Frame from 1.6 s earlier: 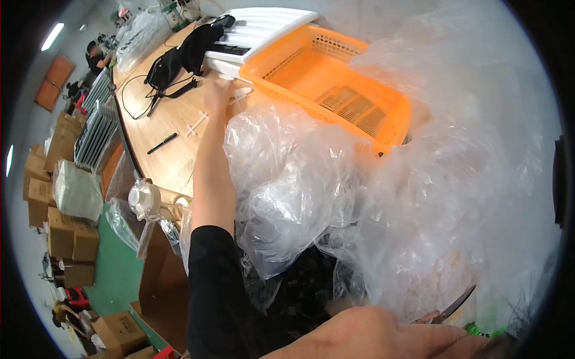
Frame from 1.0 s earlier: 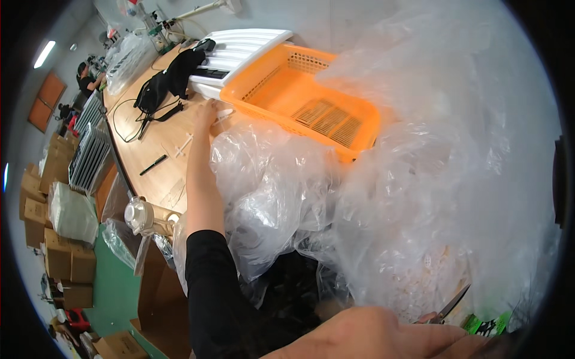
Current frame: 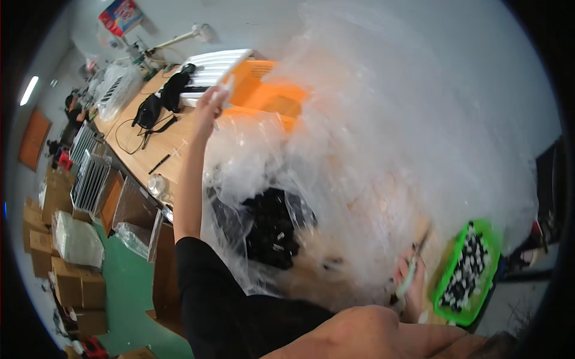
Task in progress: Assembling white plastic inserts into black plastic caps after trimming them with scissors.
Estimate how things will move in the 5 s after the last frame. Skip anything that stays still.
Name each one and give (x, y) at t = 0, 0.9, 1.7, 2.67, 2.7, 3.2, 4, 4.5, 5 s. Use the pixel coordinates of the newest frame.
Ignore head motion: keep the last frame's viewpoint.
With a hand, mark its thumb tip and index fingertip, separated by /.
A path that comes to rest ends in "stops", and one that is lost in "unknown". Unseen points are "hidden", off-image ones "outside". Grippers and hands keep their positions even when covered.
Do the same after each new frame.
scissors with pale green handles: (414, 260) (425, 302) (429, 311) (433, 309) (434, 309) (429, 306) (438, 309) (411, 313) (399, 328)
small bunch of white plastic inserts: (226, 91) (290, 262) (388, 317) (390, 308) (390, 308) (391, 302) (401, 297) (402, 291) (409, 301)
left hand: (223, 98)/(223, 98) (301, 265)/(290, 240) (388, 319)/(395, 310) (394, 305)/(401, 297) (393, 305)/(400, 297) (385, 303)/(390, 293) (401, 307)/(401, 297) (400, 302)/(400, 291) (408, 308)/(405, 299)
right hand: (401, 259)/(403, 256) (406, 300)/(418, 299) (401, 319)/(423, 311) (406, 311)/(424, 307) (406, 311)/(425, 307) (409, 307)/(425, 304) (418, 304)/(432, 304) (400, 317)/(419, 302) (390, 337)/(391, 316)

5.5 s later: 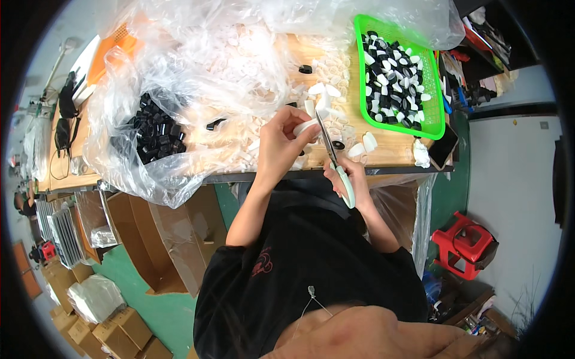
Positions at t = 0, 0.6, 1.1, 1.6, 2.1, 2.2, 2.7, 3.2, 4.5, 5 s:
scissors with pale green handles: (335, 163) (361, 149) (328, 120) (326, 122) (349, 119) (347, 136) (338, 163) (342, 159) (409, 148) (409, 148)
green basket of black-and-white caps: (398, 78) (398, 78) (398, 78) (398, 78) (398, 78) (398, 78) (398, 78) (398, 78) (374, 73) (380, 71)
small bunch of white plastic inserts: (305, 128) (282, 138) (288, 134) (301, 150) (307, 132) (294, 118) (313, 117) (313, 124) hidden hidden
left hand: (316, 128)/(308, 122) (269, 142)/(268, 134) (283, 138)/(278, 128) (300, 138)/(312, 135) (303, 142)/(304, 139) (294, 132)/(296, 129) (309, 126)/(309, 125) (309, 126)/(308, 129) (331, 105)/(337, 99) (428, 107)/(437, 105)
right hand: (323, 171)/(324, 167) (346, 152)/(349, 142) (307, 129)/(317, 113) (309, 138)/(321, 109) (331, 129)/(335, 110) (339, 136)/(335, 122) (323, 177)/(326, 154) (329, 170)/(338, 161) (455, 94)/(456, 94) (446, 92)/(446, 85)

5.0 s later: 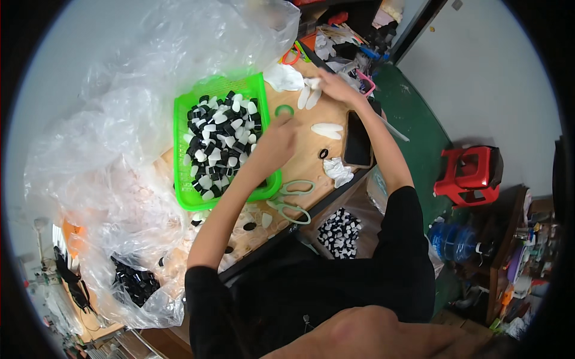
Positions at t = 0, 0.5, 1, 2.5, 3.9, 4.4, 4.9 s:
green basket of black-and-white caps: (224, 144) (224, 144) (224, 144) (224, 144) (222, 144) (218, 135) (203, 136)
large bunch of white plastic inserts: (311, 88) (330, 98) (327, 107) (227, 52) (321, 72) (280, 69) (274, 85)
large clear plastic bag: (189, 54) (189, 54) (181, 56) (149, 38) (165, 48) stops
left hand: (289, 135)/(297, 123) (306, 102)/(308, 99) (261, 48)/(246, 27) (183, 81)/(178, 81) (183, 178)/(176, 174) (179, 169)/(170, 166) (170, 175)/(165, 172)
right hand: (322, 83)/(318, 76) (333, 108)/(329, 95) (324, 117)/(320, 107) (235, 53)/(227, 50) (326, 76)/(318, 65) (286, 71)/(276, 66) (278, 89)/(277, 83)

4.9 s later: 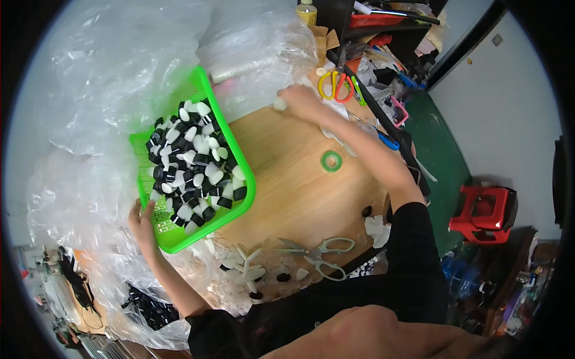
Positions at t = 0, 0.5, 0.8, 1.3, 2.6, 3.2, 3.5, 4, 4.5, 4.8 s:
green basket of black-and-white caps: (191, 162) (187, 159) (188, 158) (221, 150) (220, 134) stops
large bunch of white plastic inserts: (280, 104) (260, 93) (261, 115) (325, 76) (120, 326) (118, 322) (121, 322) (126, 330) (149, 252) (147, 251)
few white oval plastic inserts: hidden hidden hidden hidden hidden hidden hidden hidden (135, 255) (149, 232)
left hand: (150, 202)/(147, 197) (146, 200)/(146, 195) (146, 199)/(143, 193) (174, 184)/(166, 176) (132, 299)/(124, 282) (123, 295)/(126, 287) (126, 296)/(127, 284) (128, 300)/(130, 292) (130, 258)/(136, 251) (146, 234)/(154, 229)
right hand: (285, 110)/(285, 102) (264, 93)/(263, 88) (263, 113)/(262, 109) (315, 86)/(324, 77) (134, 305)/(139, 298) (133, 299)/(136, 288) (137, 305)/(137, 289) (152, 309)/(136, 304) (167, 245)/(165, 212) (151, 218)/(153, 207)

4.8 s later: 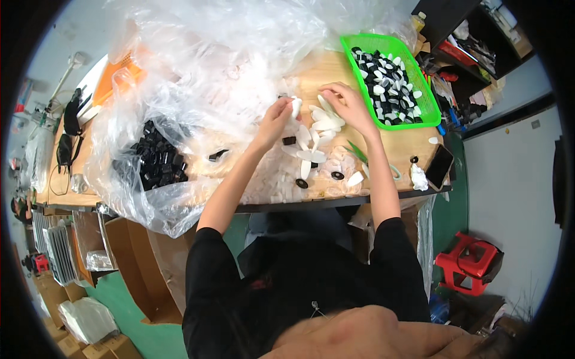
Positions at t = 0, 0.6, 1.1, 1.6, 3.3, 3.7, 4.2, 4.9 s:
scissors with pale green handles: (367, 162) (367, 162) (367, 162) (367, 162) (327, 158) (331, 162) (374, 146) (370, 141)
large bunch of white plastic inserts: (325, 118) (319, 104) stops
few white oval plastic inserts: (296, 107) (298, 107) (294, 107) (308, 119) (300, 124) (296, 131) (310, 136) (306, 115)
left hand: (293, 106)/(301, 107) (293, 109)/(300, 106) (288, 104)/(296, 101) (302, 115)/(307, 108) (309, 126)/(307, 124) (302, 135)/(301, 130) (307, 136)/(310, 124) (309, 124)/(308, 117)
right hand: (324, 96)/(322, 90) (301, 111)/(303, 102) (307, 113)/(310, 111) (312, 105)/(315, 103) (322, 168)/(326, 167) (330, 178)/(338, 174) (375, 156)/(382, 152) (315, 120)/(317, 110)

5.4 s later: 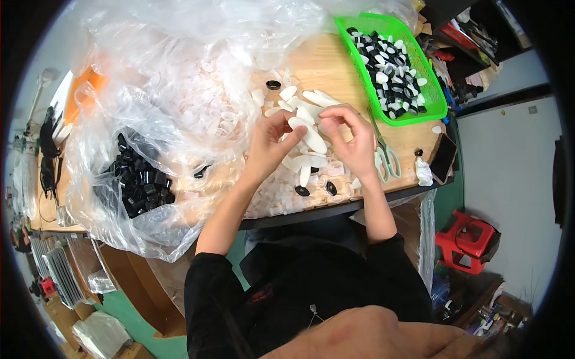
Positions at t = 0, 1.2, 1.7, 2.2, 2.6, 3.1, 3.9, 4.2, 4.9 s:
few white oval plastic inserts: (307, 132) (311, 142) (317, 143) (312, 140) (320, 143) (306, 142) (316, 150) (320, 146) (314, 152)
left hand: (305, 129)/(303, 123) (310, 141)/(310, 133) (314, 143)/(314, 137) (307, 138)/(309, 130) (315, 143)/(317, 133) (306, 139)/(307, 130) (311, 145)/(306, 129) (313, 144)/(311, 132) (310, 143)/(307, 135)
right hand: (330, 117)/(330, 115) (329, 135)/(329, 129) (330, 134)/(335, 131) (431, 141)/(432, 142) (339, 143)/(341, 135) (384, 136)/(386, 134) (349, 144)/(350, 136) (334, 139)/(336, 136) (320, 146)/(322, 143)

